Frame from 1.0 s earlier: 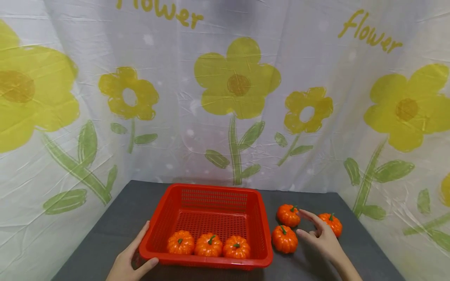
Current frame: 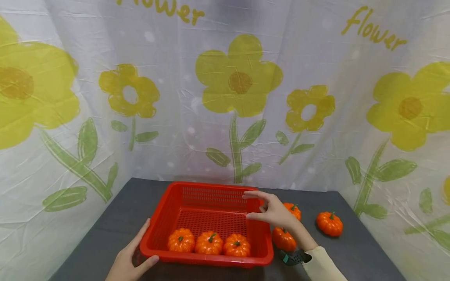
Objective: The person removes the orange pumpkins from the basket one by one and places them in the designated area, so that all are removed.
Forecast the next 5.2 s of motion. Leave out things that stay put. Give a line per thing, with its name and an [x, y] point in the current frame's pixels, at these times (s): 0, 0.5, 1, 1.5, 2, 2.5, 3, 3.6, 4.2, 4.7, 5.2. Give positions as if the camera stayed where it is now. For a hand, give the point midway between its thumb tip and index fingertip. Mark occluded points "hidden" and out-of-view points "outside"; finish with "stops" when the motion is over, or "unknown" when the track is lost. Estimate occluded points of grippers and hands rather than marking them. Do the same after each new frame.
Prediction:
small orange pumpkin: [237, 246] [237, 246] [237, 246] [237, 246] [234, 242] [237, 229] [244, 216] [266, 213] [311, 220] [317, 232] [312, 240]
right hand: [241, 204] [231, 226] [234, 239] [233, 243] [233, 237] [236, 225] [243, 213] [266, 212] [311, 220] [319, 232] [311, 238]

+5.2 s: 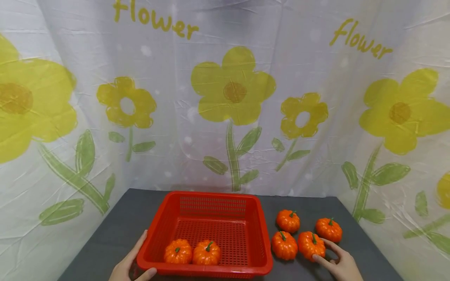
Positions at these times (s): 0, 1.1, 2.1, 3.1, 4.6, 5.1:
right hand: [311, 245] [311, 246] [289, 215] [231, 202] [208, 246] [207, 246]

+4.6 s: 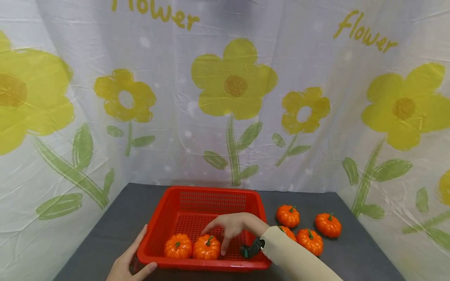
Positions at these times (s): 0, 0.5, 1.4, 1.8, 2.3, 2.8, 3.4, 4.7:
small orange pumpkin: [207, 247] [206, 248] [211, 223] [221, 209] [247, 201] [286, 208] [331, 227] [337, 247]
right hand: [206, 241] [205, 241] [212, 219] [222, 207] [247, 200] [287, 208] [330, 226] [337, 245]

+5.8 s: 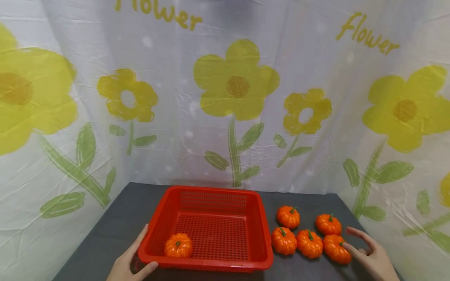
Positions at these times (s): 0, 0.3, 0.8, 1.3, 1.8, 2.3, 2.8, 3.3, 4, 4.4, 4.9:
small orange pumpkin: [179, 246] [179, 246] [179, 246] [179, 246] [179, 246] [179, 246] [179, 246] [178, 248] [178, 238] [182, 219] [200, 203]
right hand: [338, 234] [318, 221] [275, 211] [238, 199] [206, 197] [183, 222] [180, 241] [179, 243] [180, 232] [184, 215] [202, 202]

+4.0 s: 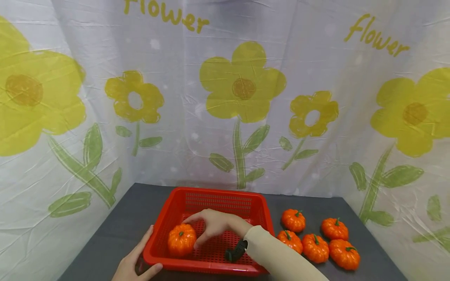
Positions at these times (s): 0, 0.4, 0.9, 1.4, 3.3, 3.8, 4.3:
small orange pumpkin: [182, 240] [186, 220] [205, 205] [232, 208] hidden hidden [316, 273]
right hand: [185, 233] [189, 216] [207, 204] [234, 207] unknown

